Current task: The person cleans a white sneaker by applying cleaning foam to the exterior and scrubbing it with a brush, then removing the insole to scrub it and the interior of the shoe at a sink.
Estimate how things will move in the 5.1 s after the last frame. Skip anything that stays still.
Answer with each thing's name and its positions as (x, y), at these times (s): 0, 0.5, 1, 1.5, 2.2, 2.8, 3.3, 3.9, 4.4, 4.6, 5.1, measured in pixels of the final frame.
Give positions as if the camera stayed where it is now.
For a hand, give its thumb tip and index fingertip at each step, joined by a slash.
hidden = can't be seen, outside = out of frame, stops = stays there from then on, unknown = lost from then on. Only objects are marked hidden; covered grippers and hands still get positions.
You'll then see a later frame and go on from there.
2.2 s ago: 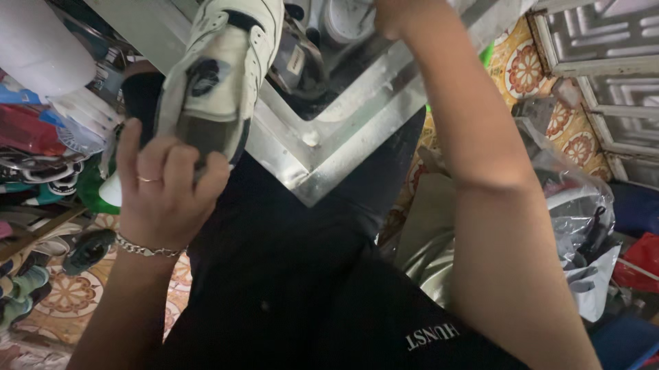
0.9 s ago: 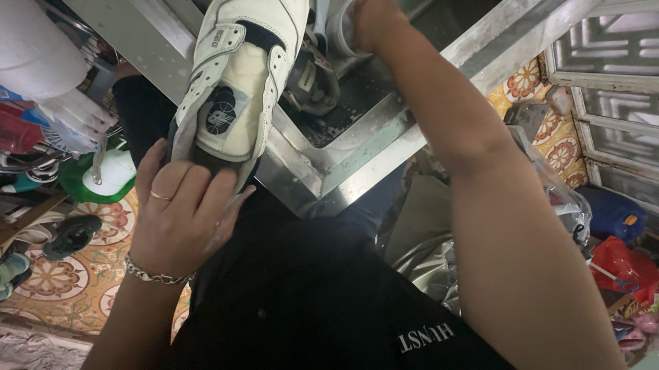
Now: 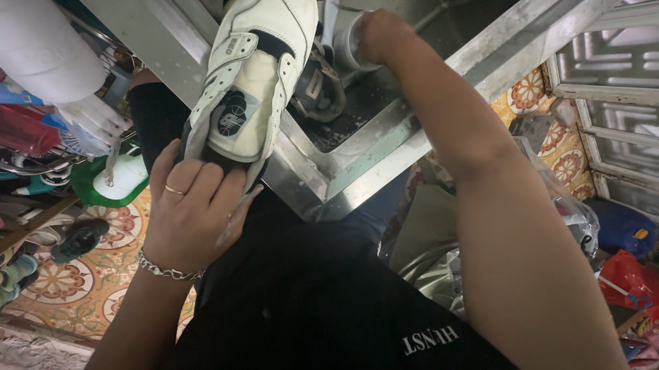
white sneaker: (250, 87) (248, 89) (249, 85) (274, 132) (354, 135) (325, 152) (299, 143) (293, 144) (308, 137) (310, 128) (327, 119)
long white brush with blue bristles: hidden hidden (429, 19) (450, 44) (490, 89) (508, 133) (463, 138) (435, 152) (443, 158) (441, 158) (430, 175)
left hand: (252, 192)/(240, 177) (254, 190)/(240, 179) (257, 177)/(241, 187) (251, 206)/(237, 207) (337, 202)/(315, 140) (390, 167)/(444, 139) (384, 155)/(425, 116) (382, 166)/(420, 126) (380, 168)/(413, 141) (388, 167)/(414, 147) (388, 176)/(415, 158)
right hand: (362, 49)/(370, 34) (371, 40)/(376, 32) (444, 42)/(448, 31) (467, 19)/(468, 3) (415, 132)/(425, 127) (496, 170)/(524, 143) (451, 170)/(476, 144) (435, 177)/(460, 154) (435, 187)/(459, 164) (430, 192)/(450, 170) (427, 200)/(451, 182)

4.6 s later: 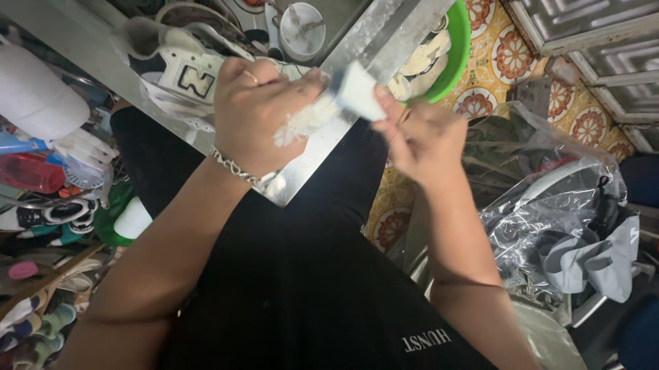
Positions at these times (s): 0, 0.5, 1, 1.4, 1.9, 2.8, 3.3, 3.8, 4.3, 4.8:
white sneaker: (224, 82) (233, 68) (275, 86) (272, 95) (270, 94) (264, 107) (261, 103) (253, 128) (217, 114) (219, 128)
long white brush with blue bristles: (358, 92) (355, 111) (314, 150) (339, 118) (326, 127) (310, 127) (293, 131) (355, 56) (285, 64) (281, 130)
left hand: (313, 111)/(322, 82) (313, 118)/(326, 91) (318, 125)/(308, 95) (301, 144)/(298, 106) (290, 153)/(286, 114) (263, 166)/(253, 138) (255, 178)/(242, 149) (208, 192)/(210, 171) (148, 131)/(161, 109) (228, 166)/(165, 99)
right hand: (363, 130)/(367, 99) (364, 139)/(371, 110) (347, 162)/(349, 135) (346, 152)/(347, 125) (338, 156)/(339, 129) (320, 153)/(317, 127) (311, 159)/(306, 132) (359, 77)/(365, 54) (290, 99)/(291, 79) (243, 185)/(255, 125)

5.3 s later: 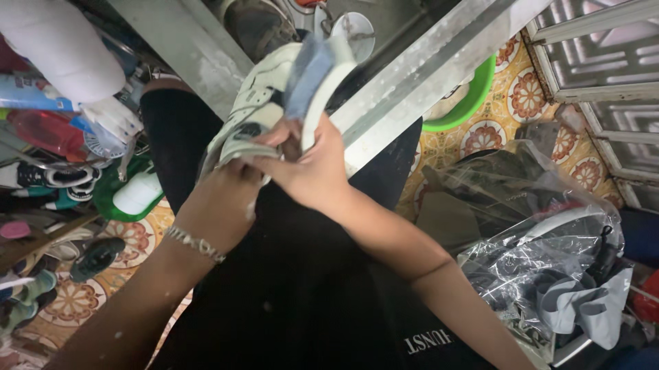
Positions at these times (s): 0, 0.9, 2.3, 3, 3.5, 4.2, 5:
white sneaker: (257, 111) (231, 103) (231, 103) (264, 115) (300, 125) (297, 122) (284, 121)
round-headed pale brush with dark bristles: hidden (308, 12) hidden (396, 62) (354, 115) (332, 129) (354, 92)
left hand: (256, 177)/(265, 159) (238, 102)/(238, 82) (242, 101)/(240, 78) (299, 122)/(302, 96) (325, 140)/(327, 115) (321, 152)/(322, 126) (324, 147)/(323, 120)

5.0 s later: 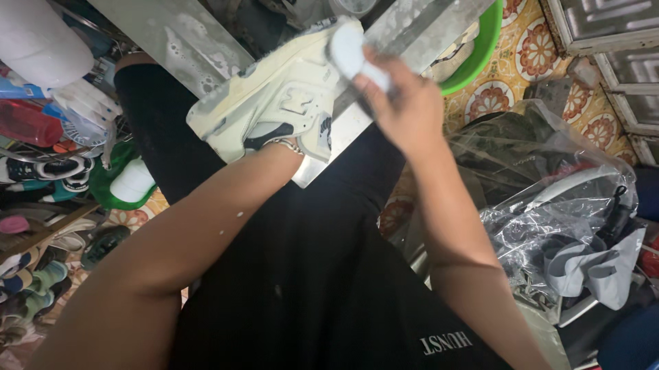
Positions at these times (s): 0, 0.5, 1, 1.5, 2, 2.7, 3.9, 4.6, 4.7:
white sneaker: (276, 95) (269, 88) (273, 95) (278, 87) (283, 100) (293, 86) (289, 92) (284, 88) (283, 87)
round-headed pale brush with dark bristles: (353, 54) (283, 112) (328, 89) (383, 46) (334, 94) (359, 74) (334, 93) (338, 99) (374, 60)
left hand: (323, 121)/(320, 90) (327, 115)/(324, 81) (336, 108)/(331, 72) (338, 88)/(332, 49) (329, 113)/(332, 79) (329, 108)/(336, 71) (319, 106)/(324, 73) (308, 104)/(313, 74) (306, 103)/(311, 74)
right hand: (346, 86)/(359, 59) (314, 133)/(313, 105) (337, 116)/(342, 94) (370, 74)/(387, 60) (349, 115)/(362, 84) (357, 105)/(370, 79) (358, 102)/(371, 78) (344, 117)/(359, 86) (356, 101)/(370, 74)

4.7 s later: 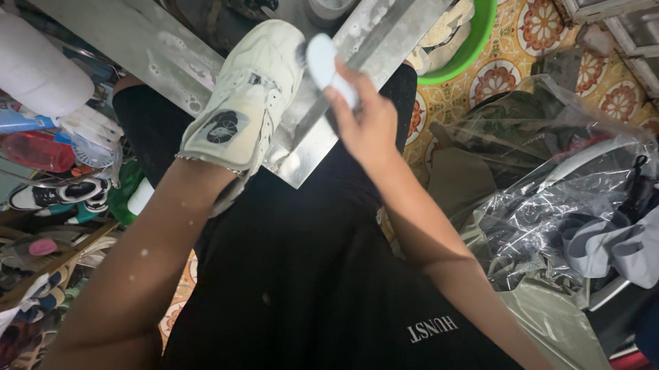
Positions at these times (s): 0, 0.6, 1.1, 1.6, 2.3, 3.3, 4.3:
white sneaker: (247, 103) (275, 117) (283, 113) (281, 113) (274, 111) (275, 103) (281, 96)
round-headed pale brush with dark bristles: (325, 66) (323, 88) (298, 112) (300, 103) (308, 102) (317, 103) (301, 123)
left hand: (271, 115)/(274, 86) (294, 110)/(298, 90) (297, 99)/(302, 79) (296, 94)/(302, 77) (289, 90)/(296, 76) (282, 85)/(292, 76) (290, 70)/(301, 65)
right hand: (315, 107)/(325, 80) (320, 121)/(330, 92) (322, 122)/(329, 92) (306, 135)/(307, 106) (309, 142)/(309, 116) (315, 145)/(319, 120) (296, 157)/(299, 132)

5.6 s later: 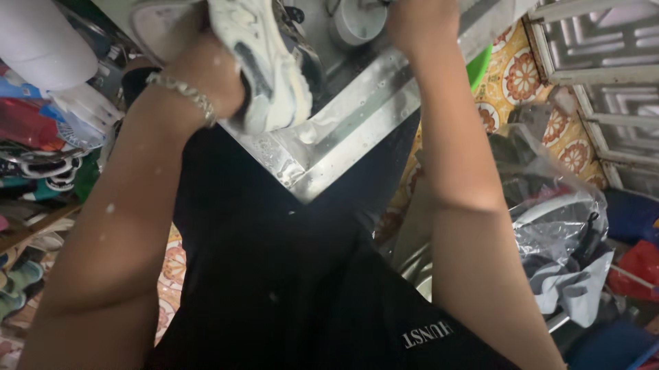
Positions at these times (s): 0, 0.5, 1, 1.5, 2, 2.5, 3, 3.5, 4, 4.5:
white sneaker: (257, 57) (263, 50) (278, 65) (291, 66) (287, 67) (283, 70) (292, 63) (302, 69) (356, 74) (360, 52)
round-headed pale brush with dark bristles: hidden hidden (334, 103) (312, 128) (354, 104) (345, 125) (333, 132) (384, 104) (411, 101) (350, 121)
left hand: (243, 64)/(243, 47) (295, 139)/(274, 105) (316, 140)/(296, 119) (320, 127)/(305, 91) (315, 130)/(306, 94) (315, 140)/(314, 113) (320, 137)/(318, 108) (342, 124)/(329, 101) (360, 130)/(361, 80) (328, 105)/(329, 81)
right hand: (394, 12)/(400, 2) (369, 26)/(369, 18) (341, 120)/(344, 96) (321, 144)/(336, 120) (342, 124)/(354, 109) (345, 141)/(355, 127) (340, 154)/(353, 135) (365, 132)/(383, 113) (403, 124)/(428, 107) (370, 139)/(398, 118)

